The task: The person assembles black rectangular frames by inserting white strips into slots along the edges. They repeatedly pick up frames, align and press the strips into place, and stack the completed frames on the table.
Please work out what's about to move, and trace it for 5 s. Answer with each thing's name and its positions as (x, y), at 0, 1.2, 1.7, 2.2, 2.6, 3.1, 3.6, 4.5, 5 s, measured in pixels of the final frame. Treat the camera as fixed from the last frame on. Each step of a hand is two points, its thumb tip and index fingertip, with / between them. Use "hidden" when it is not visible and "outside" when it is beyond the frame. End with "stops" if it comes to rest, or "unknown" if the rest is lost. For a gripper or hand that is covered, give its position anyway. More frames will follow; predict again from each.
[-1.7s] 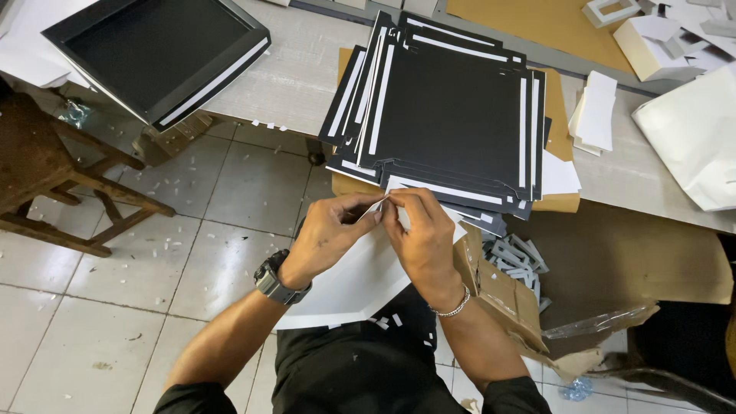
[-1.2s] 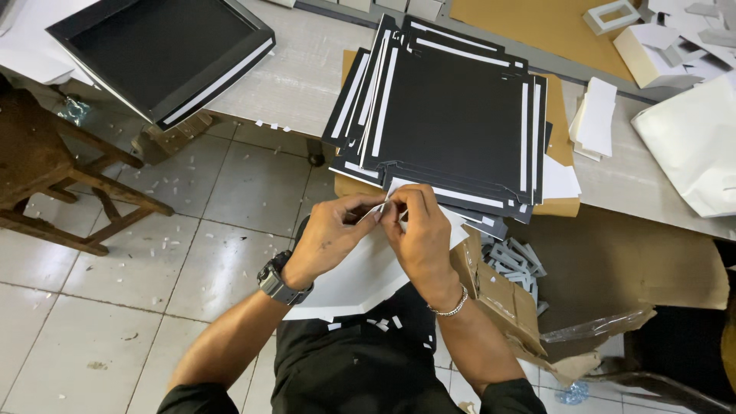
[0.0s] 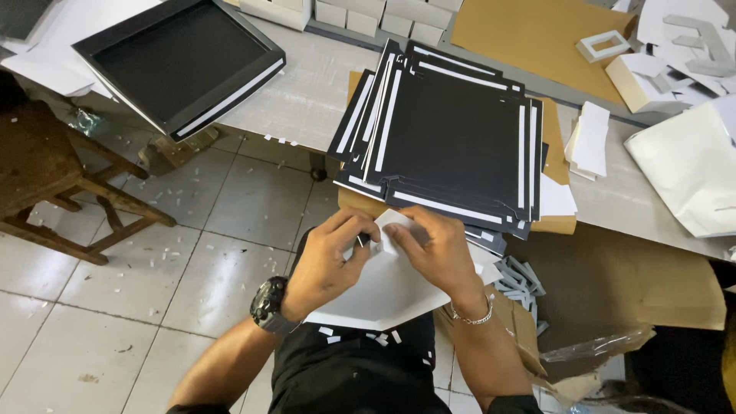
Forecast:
folded black cardboard tray with white inside: (385, 279) (396, 234) (389, 255) (397, 240) (398, 239) (399, 255) (394, 247) (373, 271) (376, 291)
left hand: (366, 240)/(378, 238) (386, 222)/(389, 206) (360, 193)/(376, 192) (400, 230)/(394, 202) (408, 235)/(404, 210) (402, 231)/(404, 211) (399, 227)/(401, 209) (387, 222)/(394, 213) (387, 225)/(394, 215)
right hand: (386, 228)/(391, 224) (418, 199)/(422, 200) (407, 207)/(414, 209) (417, 210)/(412, 204) (419, 214)/(412, 207) (428, 219)/(415, 206) (416, 221)/(407, 207) (389, 230)/(391, 208) (396, 219)/(395, 223)

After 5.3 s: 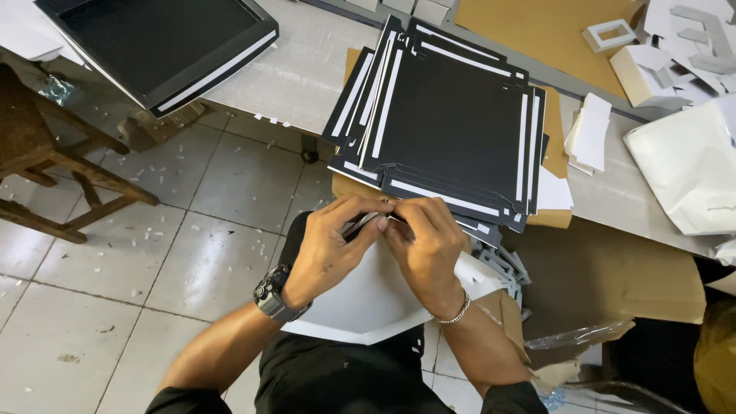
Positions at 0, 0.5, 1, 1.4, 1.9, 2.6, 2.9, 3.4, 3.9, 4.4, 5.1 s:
folded black cardboard tray with white inside: (370, 287) (366, 266) (350, 266) (385, 254) (368, 282) (371, 282) (371, 282) (358, 255) (360, 271) (369, 266) (371, 256)
left hand: (387, 220)/(391, 206) (349, 195)/(367, 185) (261, 194)/(267, 184) (378, 231)/(392, 203) (383, 203)/(392, 186) (385, 209)/(397, 188) (388, 220)/(404, 195) (354, 210)/(373, 182) (361, 222)/(385, 200) (386, 228)/(400, 201) (385, 231)/(396, 206)
right hand: (382, 208)/(393, 216) (390, 205)/(395, 189) (438, 205)/(431, 195) (410, 204)/(402, 198) (399, 191)/(398, 188) (400, 195)/(400, 196) (408, 195)/(411, 204) (442, 211)/(442, 226) (414, 213)/(405, 207) (400, 217)/(408, 211) (404, 231)/(396, 216)

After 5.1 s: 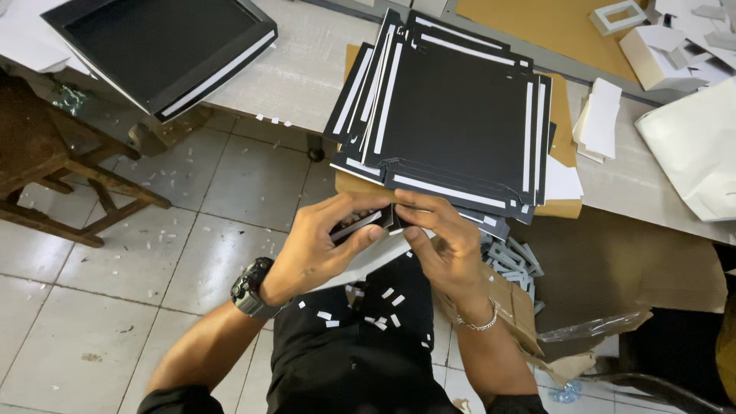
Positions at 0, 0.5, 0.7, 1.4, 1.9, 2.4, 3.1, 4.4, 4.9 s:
folded black cardboard tray with white inside: (370, 251) (375, 243) (376, 243) (379, 245) (342, 241) (253, 241) (62, 57) (211, 19) (211, 19)
flat black cardboard sheet with white tape strips: (457, 118) (457, 118) (457, 118) (457, 118) (457, 118) (457, 118) (457, 118) (437, 117) (453, 114)
left hand: (383, 226)/(394, 200) (395, 246)/(395, 229) (395, 248)/(397, 230) (387, 229)/(395, 218) (253, 166)/(248, 168) (133, 172)/(134, 166) (15, 169)/outside (414, 200)/(415, 160) (394, 179)/(402, 167)
right hand: (403, 225)/(395, 211) (404, 239)/(402, 220) (408, 240)/(404, 222) (392, 223)/(396, 209) (416, 223)/(434, 187) (362, 237)/(352, 219) (236, 118)/(211, 100) (422, 205)/(436, 170) (450, 198)/(450, 182)

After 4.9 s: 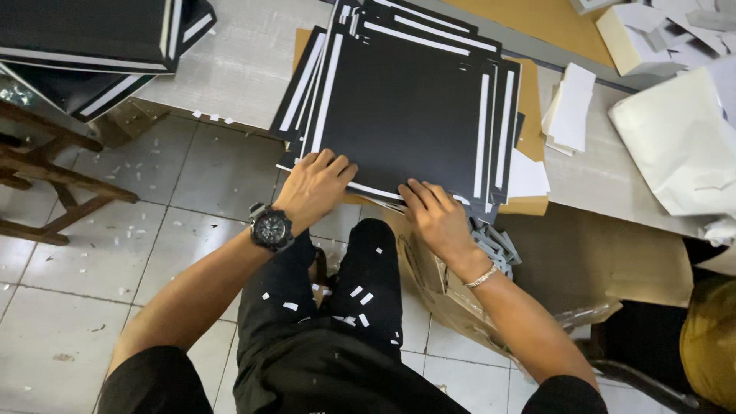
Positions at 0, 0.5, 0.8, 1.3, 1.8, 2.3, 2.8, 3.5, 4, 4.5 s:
flat black cardboard sheet with white tape strips: (400, 115) (408, 98) (408, 96) (410, 99) (407, 96) (407, 94) (407, 97) (409, 106) (410, 103) (410, 94)
left hand: (343, 184)/(351, 171) (363, 148)/(381, 122) (367, 151)/(384, 127) (370, 157)/(382, 131) (371, 157)/(383, 130) (368, 151)/(377, 141) (370, 153)/(369, 156) (349, 178)/(370, 161) (366, 145)/(373, 141) (368, 142)/(378, 131)
right hand: (402, 205)/(401, 187) (404, 148)/(416, 117) (346, 191)/(367, 145) (430, 203)/(446, 168) (401, 165)/(404, 149) (403, 164)/(407, 154) (425, 173)/(426, 172) (391, 201)/(409, 163) (412, 168)/(423, 138) (396, 154)/(397, 143)

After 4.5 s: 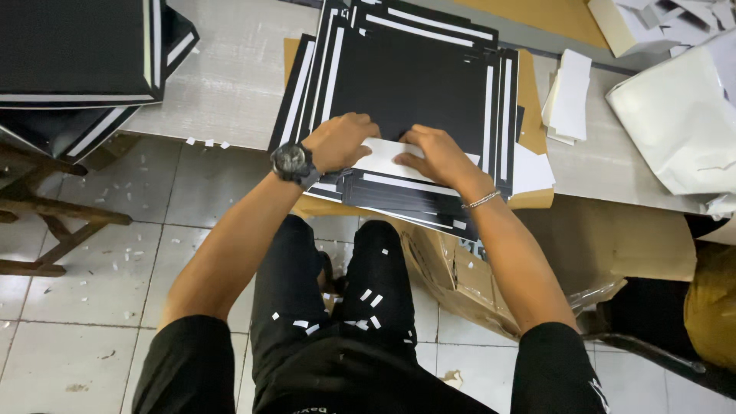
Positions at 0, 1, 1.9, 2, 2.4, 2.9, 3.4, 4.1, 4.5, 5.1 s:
flat black cardboard sheet with white tape strips: (408, 98) (408, 107) (410, 103) (420, 107) (417, 134) (416, 134) (413, 119) (415, 110) (414, 111) (408, 112)
left hand: (368, 149)/(377, 136) (357, 180)/(374, 165) (410, 169)/(420, 157) (407, 162)/(425, 150) (287, 104)/(344, 77) (353, 186)/(367, 173) (347, 175)/(349, 173) (373, 151)/(386, 126) (371, 152)/(379, 126) (368, 173)/(371, 140)
right hand: (398, 161)/(399, 149) (397, 217)/(431, 171) (529, 183)/(533, 157) (530, 189)/(570, 157) (511, 198)/(508, 197) (440, 224)/(441, 198) (457, 194)/(448, 187) (358, 206)/(372, 156) (434, 201)/(444, 167) (401, 169)/(403, 142)

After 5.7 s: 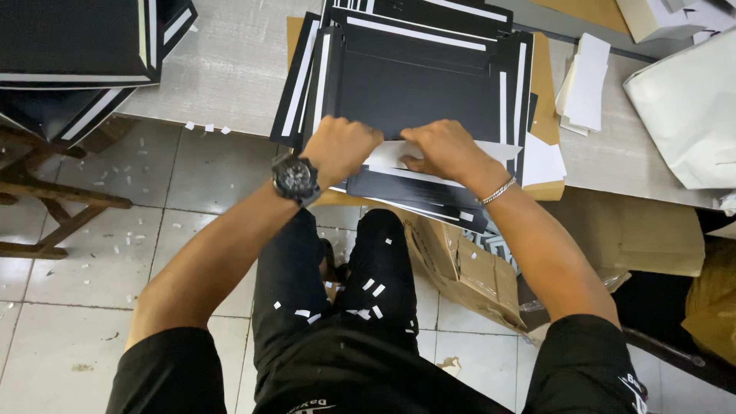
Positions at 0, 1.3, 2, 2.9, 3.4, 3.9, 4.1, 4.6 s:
left hand: (358, 159)/(368, 147) (397, 157)/(399, 154) (386, 180)/(407, 161) (397, 185)/(402, 158) (395, 183)/(394, 159) (397, 187)/(391, 160) (396, 186)/(392, 159) (376, 182)/(382, 154)
right hand: (409, 159)/(403, 145) (442, 160)/(446, 157) (463, 194)/(448, 167) (409, 153)/(423, 147) (332, 127)/(346, 121) (408, 150)/(427, 142) (443, 162)/(462, 158) (473, 172)/(493, 169)

